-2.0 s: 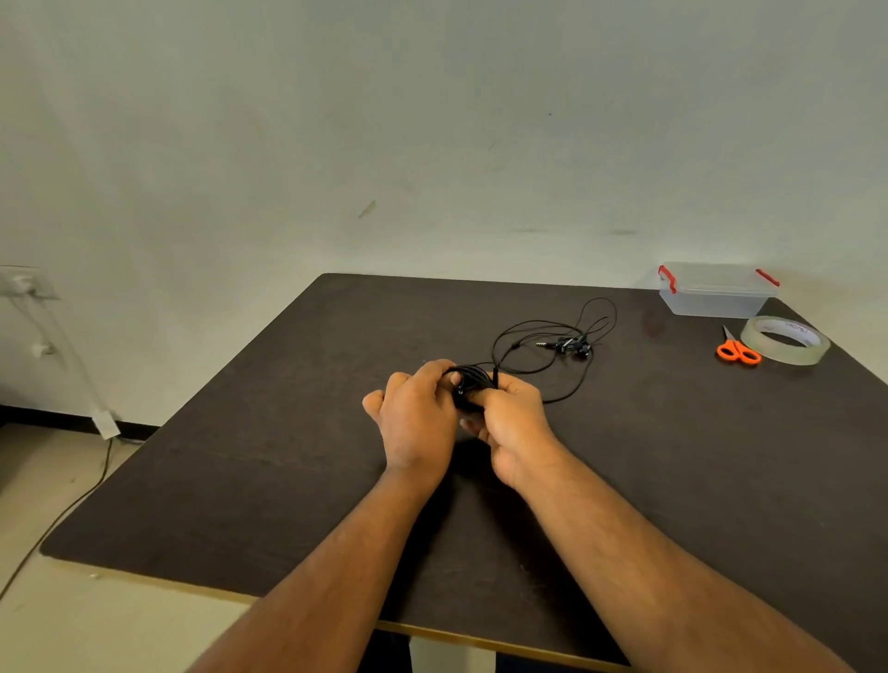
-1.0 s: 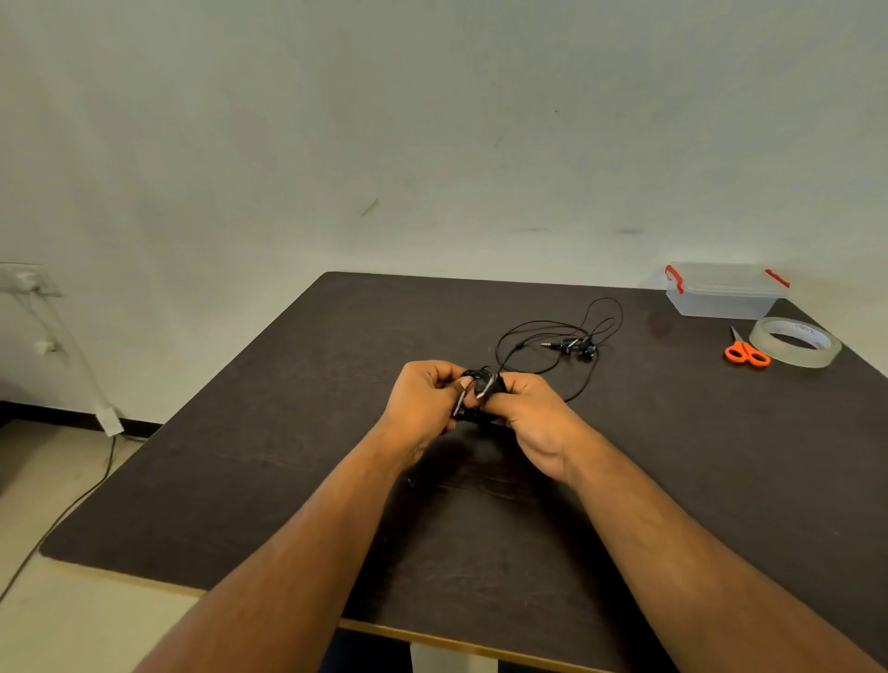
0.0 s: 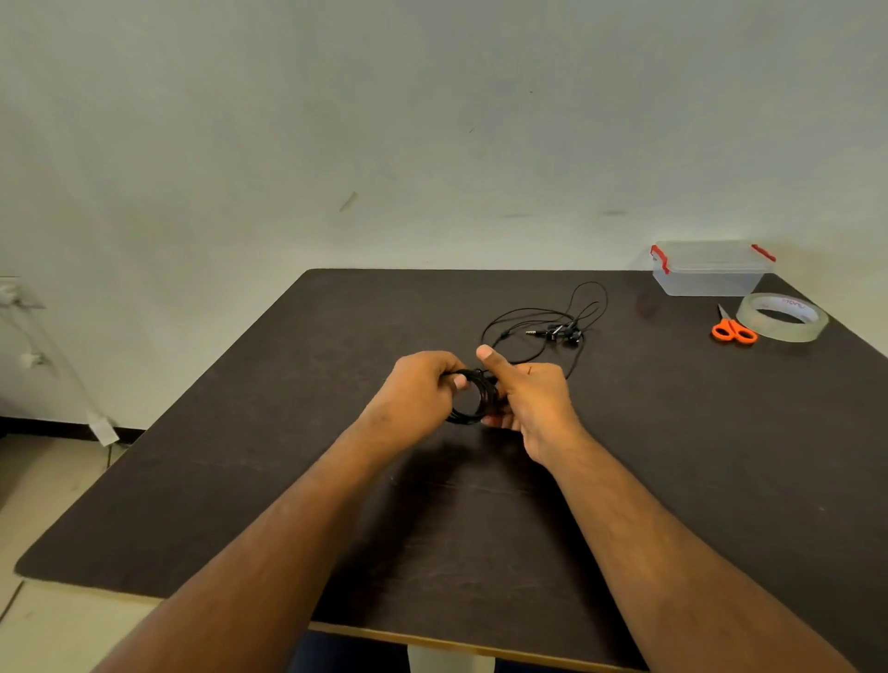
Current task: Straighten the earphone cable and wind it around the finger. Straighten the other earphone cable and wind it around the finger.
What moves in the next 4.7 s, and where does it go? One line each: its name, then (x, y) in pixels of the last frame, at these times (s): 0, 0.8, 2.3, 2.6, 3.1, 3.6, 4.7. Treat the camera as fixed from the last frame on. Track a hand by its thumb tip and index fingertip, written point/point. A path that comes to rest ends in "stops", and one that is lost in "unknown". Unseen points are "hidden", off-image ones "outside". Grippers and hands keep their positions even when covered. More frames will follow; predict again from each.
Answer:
black wired earphones: (472, 395) (464, 387) (610, 429) (623, 427) stops
black wired earphones: (549, 332) (549, 332) (549, 332) (549, 332) (549, 332) (539, 332) (492, 316)
left hand: (460, 371)/(467, 382) (462, 368)/(473, 364) (593, 386)/(573, 415) (544, 348)/(543, 367) (503, 316)/(504, 313) (513, 311)/(520, 308) (484, 197)/(499, 208)
right hand: (481, 344)/(493, 383) (472, 375)/(469, 370) (614, 391)/(629, 416) (581, 365)/(597, 386) (567, 310)/(563, 307) (567, 327)/(561, 327) (485, 223)/(479, 220)

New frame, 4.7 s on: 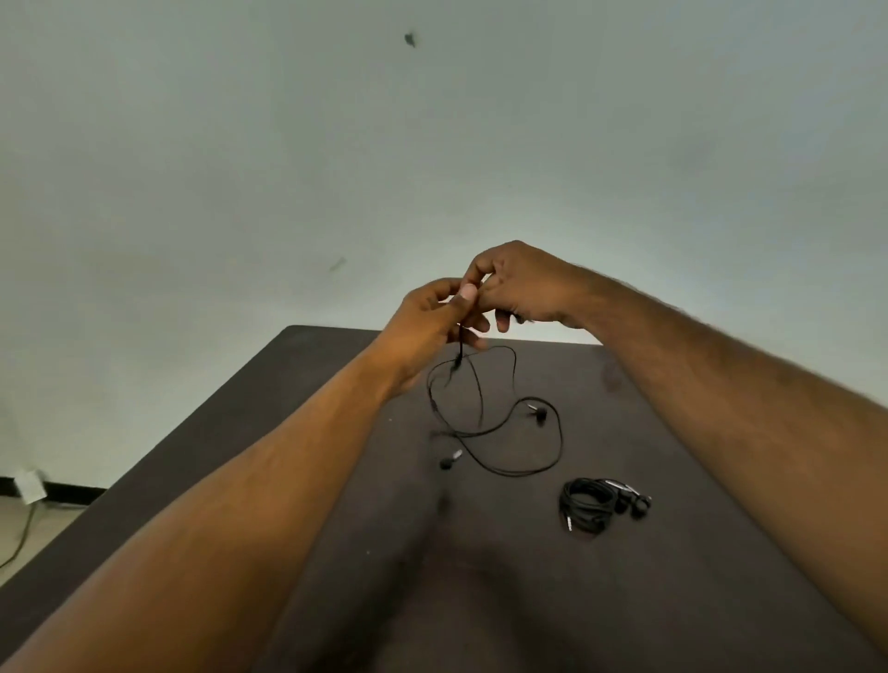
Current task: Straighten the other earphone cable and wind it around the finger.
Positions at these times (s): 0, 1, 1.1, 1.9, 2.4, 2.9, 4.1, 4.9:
black wired earphones: (479, 395) (376, 313) (378, 312) (427, 321) (400, 328) (390, 327) (448, 342) (417, 332)
left hand: (473, 285)/(485, 293) (280, 311)/(292, 320) (277, 314)/(289, 320) (445, 295)/(439, 314) (377, 326)/(368, 339) (332, 325)/(327, 334) (452, 332)/(444, 344) (379, 335)/(377, 344)
right hand: (473, 307)/(468, 304) (617, 295)/(624, 304) (616, 294)/(624, 301) (464, 317)/(455, 271) (554, 316)/(551, 321) (587, 320)/(585, 325) (450, 343)/(452, 341) (534, 316)/(536, 322)

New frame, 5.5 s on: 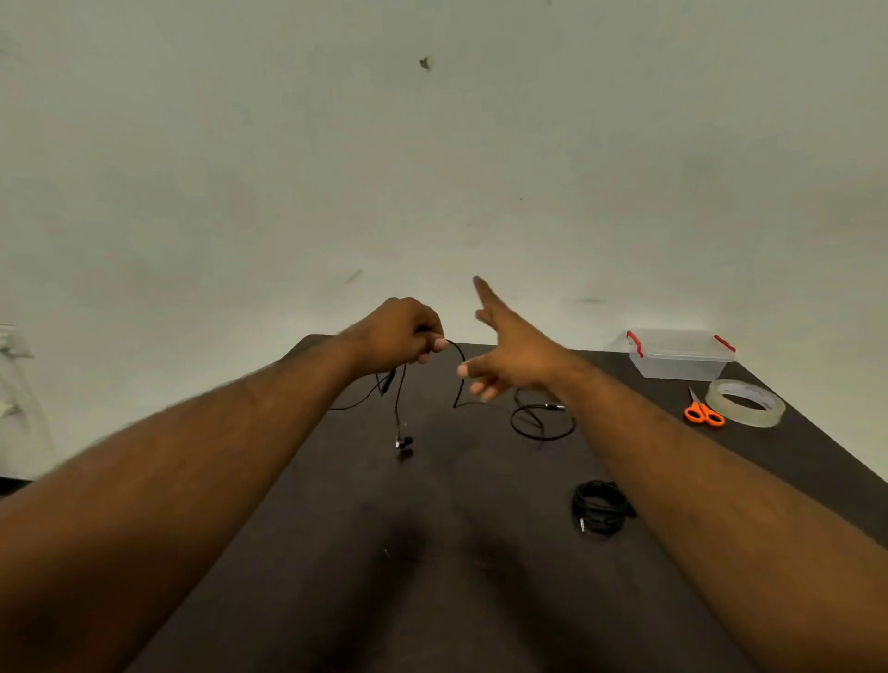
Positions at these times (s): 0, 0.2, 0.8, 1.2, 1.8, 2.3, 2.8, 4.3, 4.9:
black wired earphones: (447, 347) (445, 338) (459, 341) (491, 329) (512, 331) (511, 334) (502, 347) (393, 344) (453, 369)
left hand: (442, 338)/(439, 349) (443, 333)/(440, 342) (407, 375)/(405, 373) (395, 352)/(377, 360) (330, 357)/(327, 366) (292, 348)/(289, 367) (340, 423)/(328, 417) (271, 356)/(277, 366) (472, 343)/(468, 350)
right hand: (463, 371)/(476, 279) (453, 349)/(452, 328) (496, 319)/(491, 328) (536, 313)/(541, 322) (572, 318)/(571, 324) (589, 330)/(589, 343) (558, 332)/(562, 352) (584, 323)/(591, 334) (480, 340)/(485, 351)

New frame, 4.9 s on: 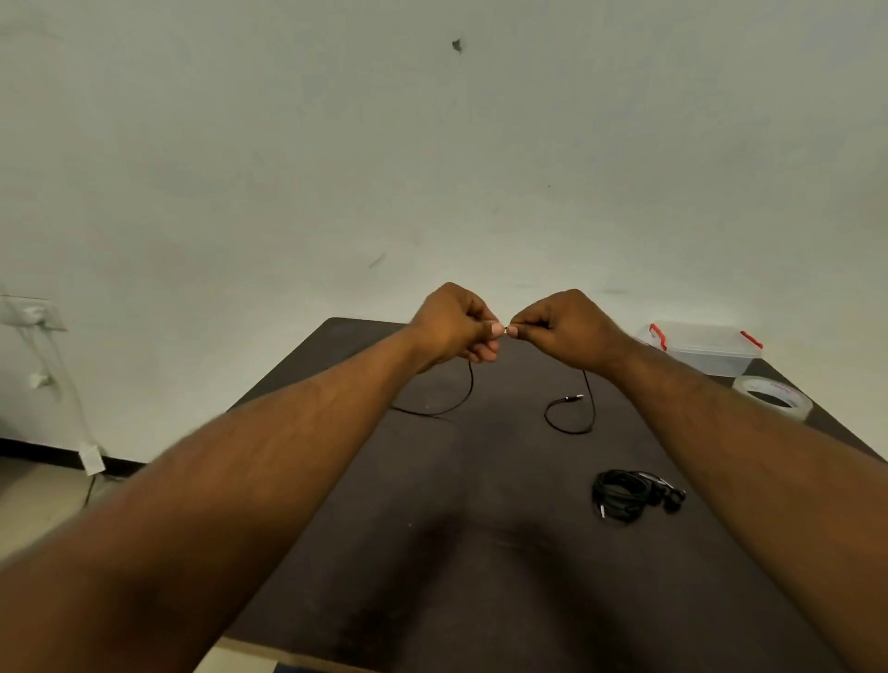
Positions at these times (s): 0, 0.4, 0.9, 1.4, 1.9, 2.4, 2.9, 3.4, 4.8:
black wired earphones: (479, 354) (400, 337) (396, 345) (453, 346) (363, 363) (363, 360) (388, 368) (376, 370) (463, 385)
left hand: (500, 328)/(495, 336) (358, 321)/(366, 331) (372, 330)/(371, 325) (496, 314)/(489, 324) (372, 319)/(370, 323) (359, 306)/(356, 310) (414, 317)/(413, 326) (413, 323)/(413, 328) (469, 326)/(466, 343)
right hand: (507, 326)/(511, 338) (583, 327)/(579, 331) (568, 321)/(566, 326) (505, 313)/(504, 317) (567, 335)/(566, 343) (561, 363)/(562, 375) (520, 226)/(495, 199) (499, 339)/(498, 344) (449, 370)/(421, 376)

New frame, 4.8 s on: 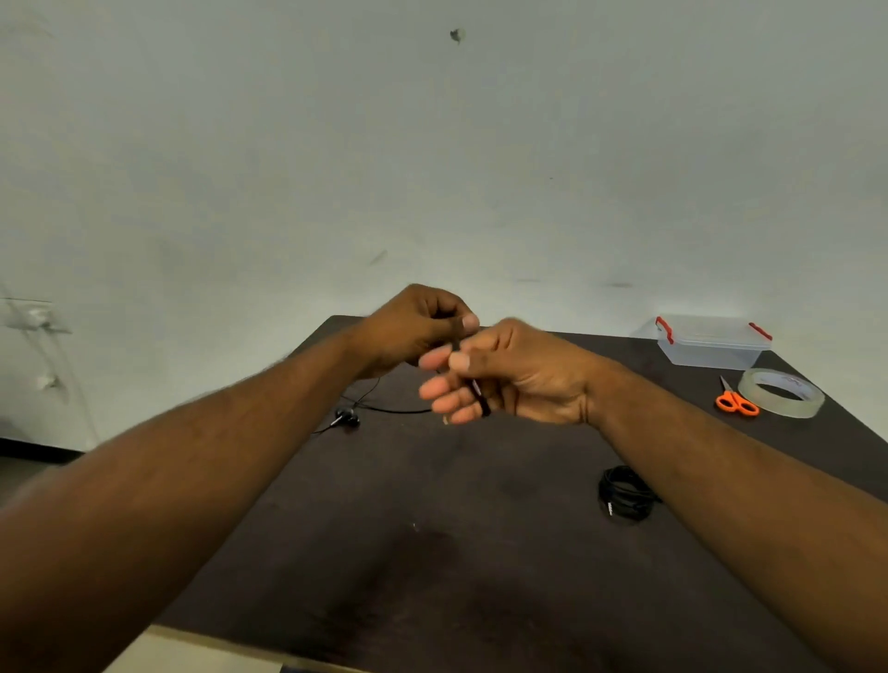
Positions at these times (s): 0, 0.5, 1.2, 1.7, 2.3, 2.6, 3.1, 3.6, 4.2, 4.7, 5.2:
black wired earphones: (466, 382) (496, 343) (481, 377) (498, 366) (491, 330) (494, 343) (497, 398) (519, 336) (487, 417) (495, 415) (526, 336)
left hand: (472, 321)/(468, 339) (488, 376)/(473, 397) (467, 310)/(472, 328) (472, 378)/(454, 392) (479, 353)/(483, 369) (483, 367)/(474, 386) (486, 343)/(488, 353) (482, 368)/(486, 390) (474, 353)/(475, 363) (477, 317)/(481, 333) (508, 412)/(514, 426)
right hand: (452, 367)/(423, 373) (488, 329)/(486, 338) (464, 354)/(431, 360) (493, 379)/(537, 392) (497, 294)/(463, 284) (487, 343)/(514, 373) (480, 379)/(456, 394) (509, 304)/(505, 319) (471, 410)/(455, 424) (482, 395)/(456, 405) (511, 326)/(506, 304)

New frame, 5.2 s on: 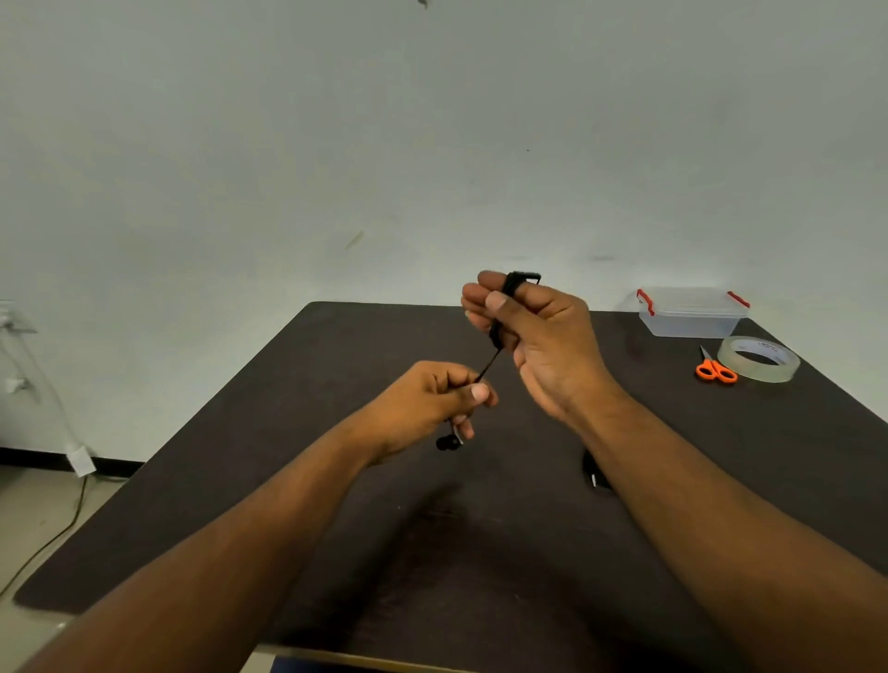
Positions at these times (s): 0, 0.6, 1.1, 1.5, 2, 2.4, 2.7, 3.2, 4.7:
black wired earphones: (504, 312) (479, 404) (478, 425) (485, 424) (474, 417) (480, 413) (465, 408) (473, 424) (479, 422)
left hand: (488, 390)/(494, 403) (470, 388)/(459, 390) (455, 353)/(464, 350) (465, 401)/(477, 387) (458, 385)/(468, 385) (471, 384)/(476, 387) (445, 380)/(450, 379) (451, 377)/(443, 379) (477, 407)/(484, 423)
right hand: (487, 302)/(481, 280) (462, 394)/(458, 411) (452, 407)/(454, 431) (465, 399)/(457, 422) (462, 383)/(456, 400) (484, 362)/(476, 392) (460, 396)/(445, 379) (472, 403)/(485, 424) (477, 399)/(469, 413)

